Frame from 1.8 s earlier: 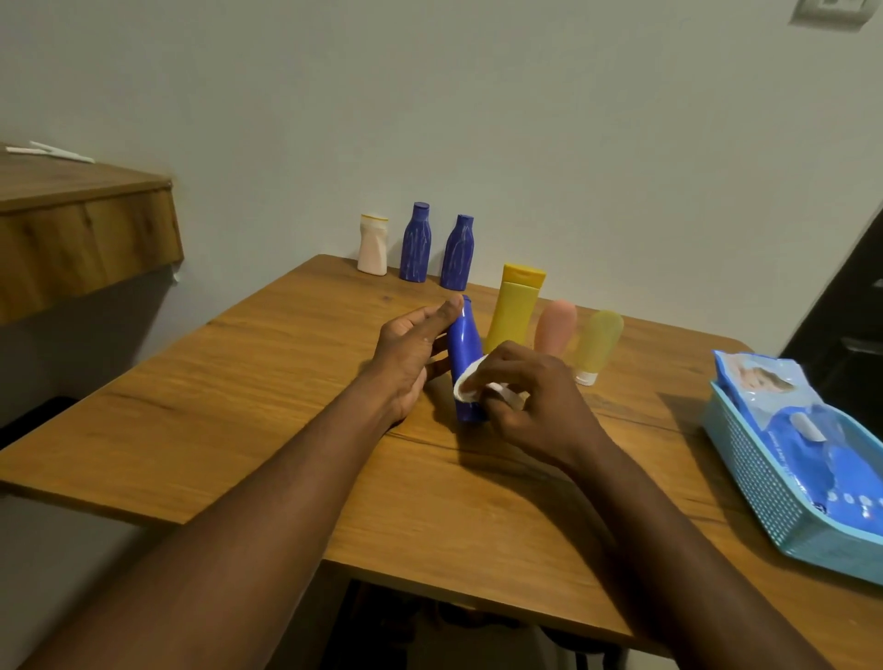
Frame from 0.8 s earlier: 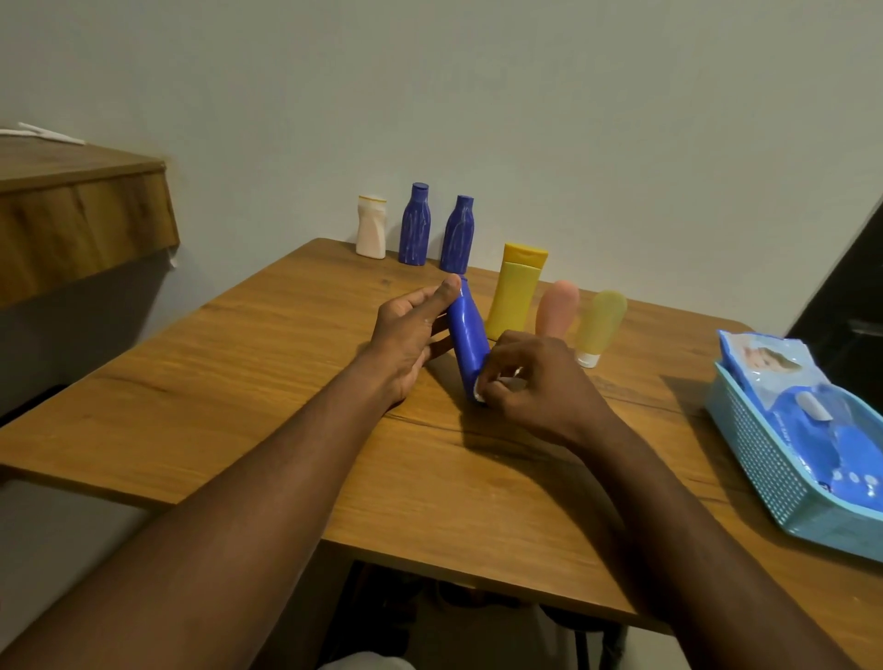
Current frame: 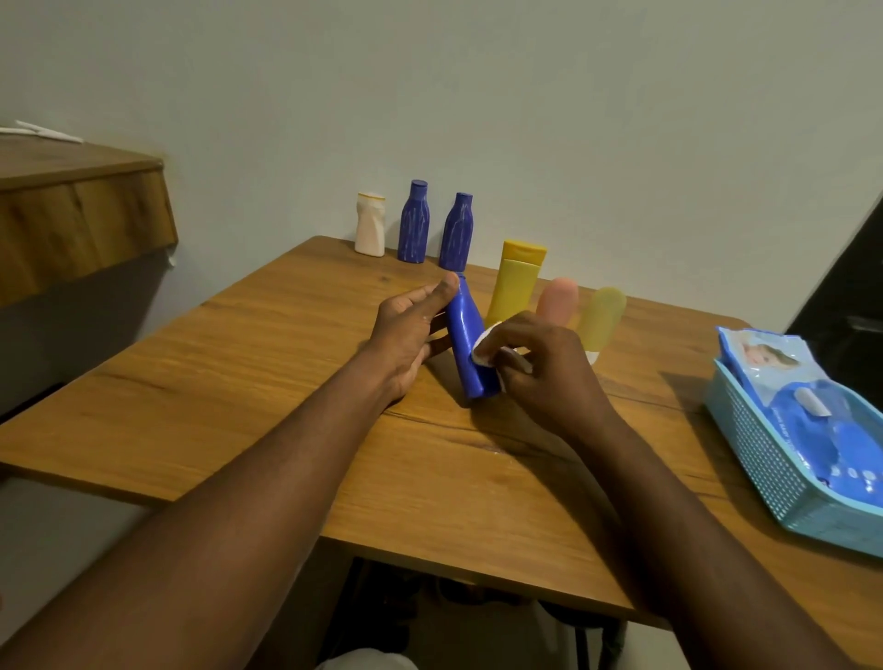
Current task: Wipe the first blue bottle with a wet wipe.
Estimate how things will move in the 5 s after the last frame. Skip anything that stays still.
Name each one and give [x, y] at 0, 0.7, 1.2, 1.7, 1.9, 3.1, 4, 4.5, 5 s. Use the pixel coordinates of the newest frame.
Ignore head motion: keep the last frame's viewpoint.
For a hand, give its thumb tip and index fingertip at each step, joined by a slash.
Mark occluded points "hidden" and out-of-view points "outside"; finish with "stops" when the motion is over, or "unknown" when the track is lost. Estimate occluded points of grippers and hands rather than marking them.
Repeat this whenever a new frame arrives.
blue plastic bottle: [469, 340] [469, 328] [493, 356] [496, 363] [503, 355] [517, 357] [506, 353] stops
white wet wipe: [486, 344] [471, 376] [495, 328] [493, 331] [510, 313] [560, 325] [544, 314] [536, 291] [534, 302]
left hand: [453, 282]/[455, 286] [461, 284]/[457, 289] [476, 285]/[479, 290] [480, 286]/[483, 287] [480, 280]/[498, 289] [509, 314]/[512, 274] [516, 322]/[518, 288] [515, 324]/[523, 292] [519, 320]/[519, 284]
right hand: [495, 366]/[478, 356] [482, 375]/[465, 364] [493, 330]/[487, 318] [489, 334]/[479, 318] [506, 314]/[499, 296] [522, 305]/[520, 284] [554, 282]/[551, 270] [546, 280]/[532, 277] [544, 297]/[542, 283]

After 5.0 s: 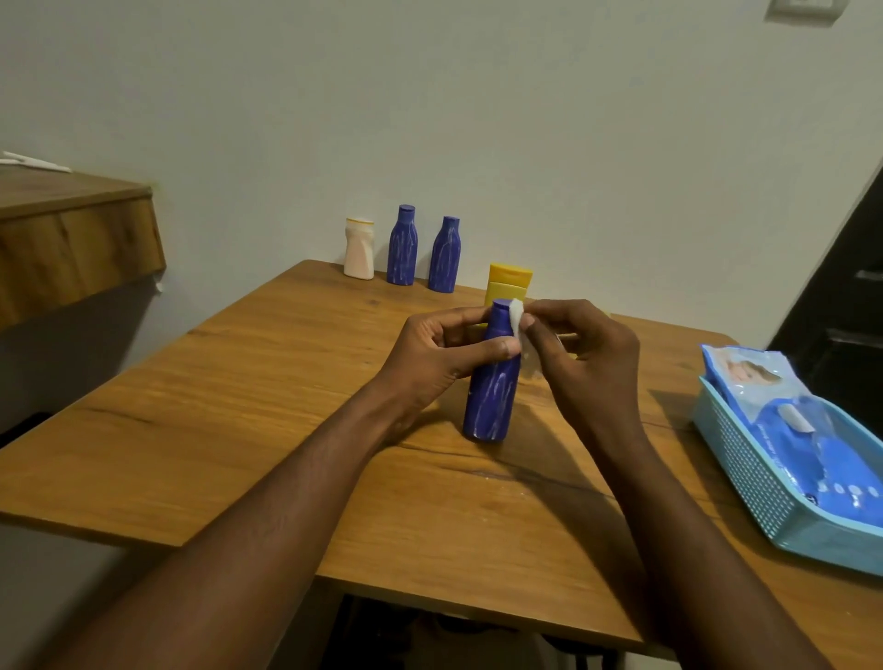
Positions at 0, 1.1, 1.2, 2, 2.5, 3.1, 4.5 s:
blue plastic bottle: [494, 376] [496, 381] [496, 377] [493, 373] [482, 373] [482, 379] [462, 365]
white wet wipe: [520, 326] [518, 323] [523, 329] [507, 336] [493, 350] [486, 355] [498, 439]
left hand: [507, 344]/[505, 308] [510, 349]/[503, 313] [511, 345]/[499, 311] [484, 333]/[483, 307] [476, 325]/[472, 310] [472, 326]/[476, 312] [446, 319]/[467, 324]
right hand: [530, 321]/[528, 307] [515, 321]/[528, 304] [526, 322]/[529, 309] [500, 330]/[496, 323] [482, 350]/[480, 337] [478, 361]/[478, 352] [474, 433]/[472, 419]

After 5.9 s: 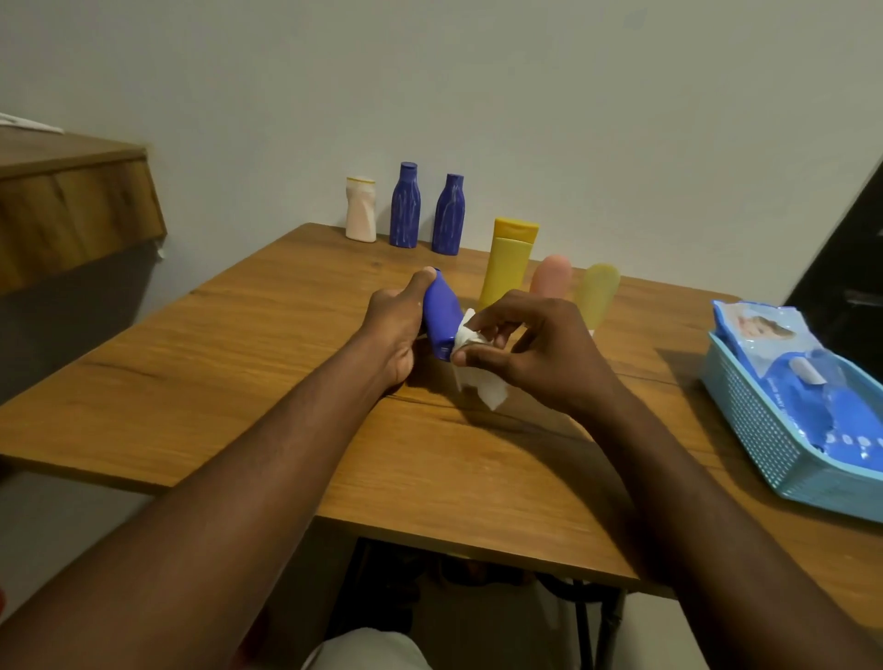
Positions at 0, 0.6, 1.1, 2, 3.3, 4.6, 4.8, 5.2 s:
blue plastic bottle: [441, 315] [438, 313] [435, 315] [468, 329] [433, 302] [453, 299] [449, 302] [477, 329]
white wet wipe: [477, 363] [478, 356] [473, 344] [495, 279] [457, 335] [459, 336] [448, 357] [518, 295]
left hand: [436, 270]/[439, 294] [430, 273]/[427, 294] [429, 275]/[425, 294] [469, 275]/[485, 288] [417, 260]/[430, 277] [457, 258]/[463, 274] [449, 257]/[454, 272] [498, 282]/[508, 297]
right hand: [459, 353]/[467, 327] [460, 343]/[466, 320] [472, 343]/[458, 315] [503, 294]/[488, 264] [462, 325]/[444, 317] [466, 347]/[455, 330] [458, 365]/[444, 351] [525, 282]/[519, 265]

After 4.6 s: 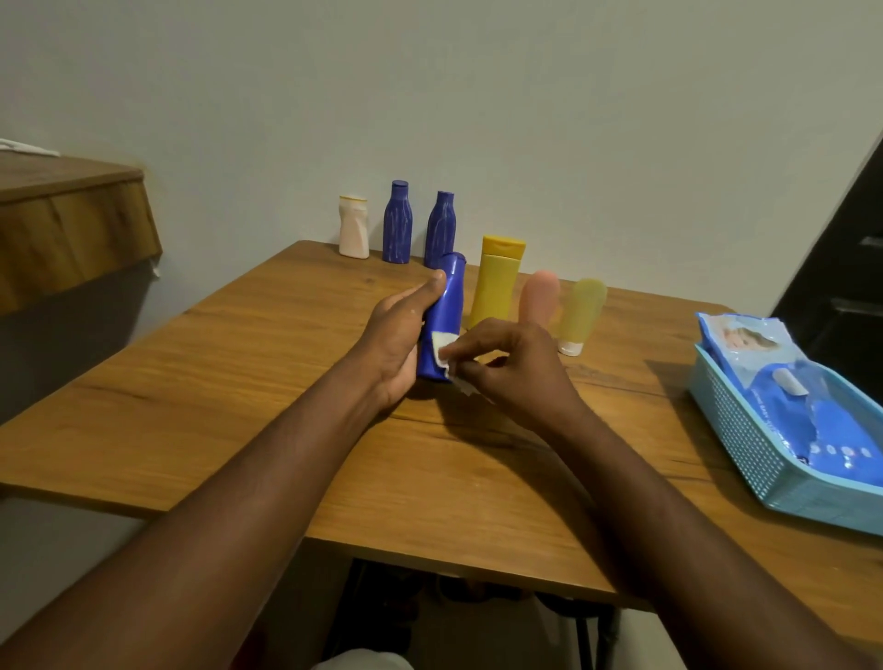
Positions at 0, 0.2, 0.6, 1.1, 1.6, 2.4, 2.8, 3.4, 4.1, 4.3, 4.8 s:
blue plastic bottle: [443, 316] [439, 319] [467, 346] [468, 344] [441, 308] [417, 301] [425, 313] [422, 309] [467, 339] [475, 344] [450, 297]
white wet wipe: [448, 354] [438, 374] [505, 312] [510, 317] [475, 370] [449, 352] [460, 348] [459, 352] [507, 296] [511, 291] [518, 313]
left hand: [445, 277]/[453, 291] [438, 275]/[444, 289] [485, 300]/[496, 314] [488, 306]/[501, 319] [441, 270]/[457, 280] [406, 269]/[420, 287] [415, 282]/[416, 292] [414, 279]/[423, 291] [488, 304]/[498, 292] [494, 309]/[506, 295] [447, 273]/[449, 253]
right hand: [456, 364]/[444, 348] [448, 382]/[433, 368] [511, 299]/[506, 283] [528, 284]/[515, 267] [474, 326]/[464, 317] [452, 334]/[451, 300] [470, 336]/[462, 315] [469, 330]/[456, 314] [525, 288]/[514, 263] [530, 284]/[510, 274] [542, 289]/[528, 278]

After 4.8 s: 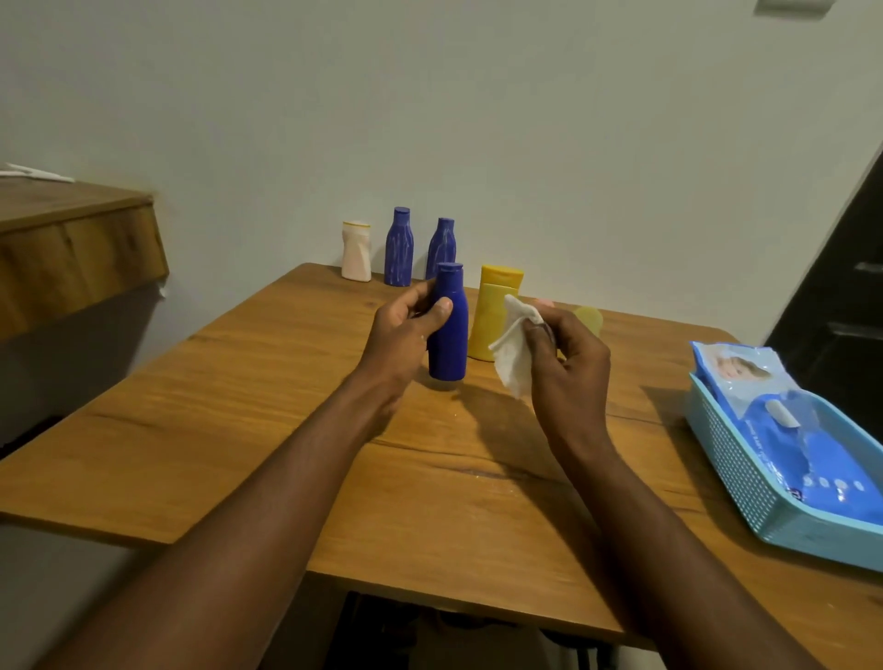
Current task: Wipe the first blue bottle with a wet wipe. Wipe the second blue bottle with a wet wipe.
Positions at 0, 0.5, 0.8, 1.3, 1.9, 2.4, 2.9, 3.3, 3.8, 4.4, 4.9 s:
blue plastic bottle: [448, 326] [444, 311] [448, 304] [450, 306] [451, 305] [449, 295] stops
blue plastic bottle: [441, 246] [441, 246] [441, 246] [441, 246] [441, 246] [441, 246] [441, 246] [441, 246] [443, 256] [417, 215] [371, 276]
white wet wipe: [515, 344] [496, 358] [491, 358] [490, 359] [490, 361] [496, 346] [500, 192] [479, 207] [482, 234] [471, 191] [448, 242]
left hand: [445, 303]/[447, 284] [445, 289]/[444, 272] [449, 286]/[444, 268] [448, 297]/[444, 272] [446, 302]/[445, 270] [426, 277]/[423, 261] [414, 227]/[414, 211] [441, 224]/[430, 215] [460, 240]/[443, 236] [433, 191]/[414, 189] [402, 235]/[389, 245]
right hand: [537, 321]/[524, 309] [515, 335]/[513, 320] [509, 336]/[508, 325] [509, 338]/[506, 327] [509, 342]/[505, 331] [517, 328]/[513, 317] [520, 170]/[519, 160] [487, 189]/[486, 187] [488, 217]/[488, 215] [478, 170]/[478, 167] [467, 213]/[462, 203]

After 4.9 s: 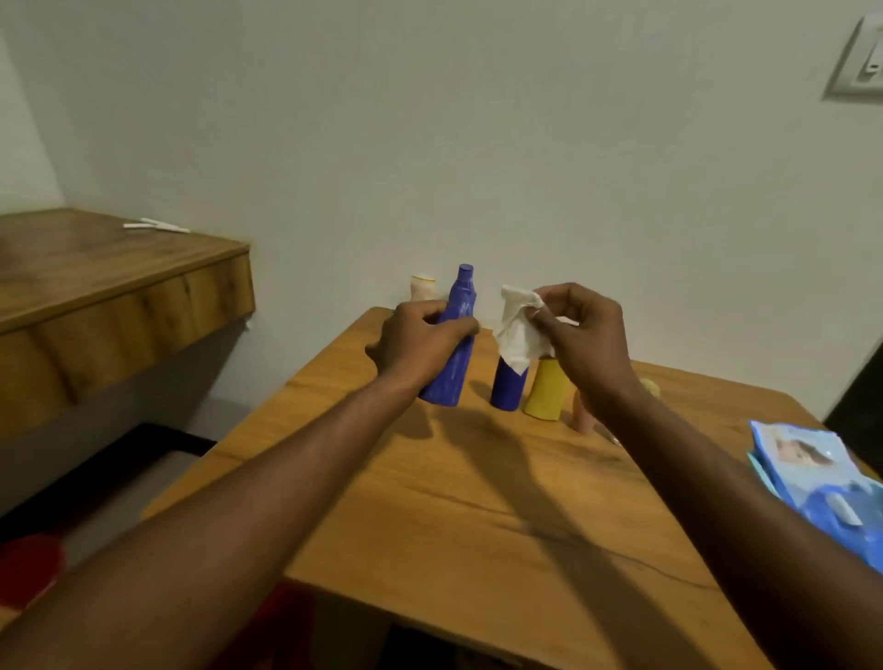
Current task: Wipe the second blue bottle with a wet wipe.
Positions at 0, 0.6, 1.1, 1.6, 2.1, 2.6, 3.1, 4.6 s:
blue plastic bottle: [450, 351] [524, 443] [522, 452] [526, 459] [523, 463] [520, 458] [509, 450] [531, 443]
white wet wipe: [520, 329] [560, 402] [557, 406] [577, 434] [566, 435] [565, 402] [541, 396] [554, 396]
left hand: [480, 319]/[466, 325] [553, 403]/[533, 395] [544, 414]/[542, 415] [555, 432]/[557, 420] [553, 434]/[557, 417] [554, 432]/[546, 405] [533, 419]/[528, 389] [543, 418]/[531, 382]
right hand: [538, 305]/[534, 297] [566, 394]/[559, 379] [565, 404]/[556, 383] [597, 413]/[568, 395] [582, 417]/[556, 395] [580, 423]/[574, 389] [550, 444]/[539, 405] [568, 418]/[557, 381]

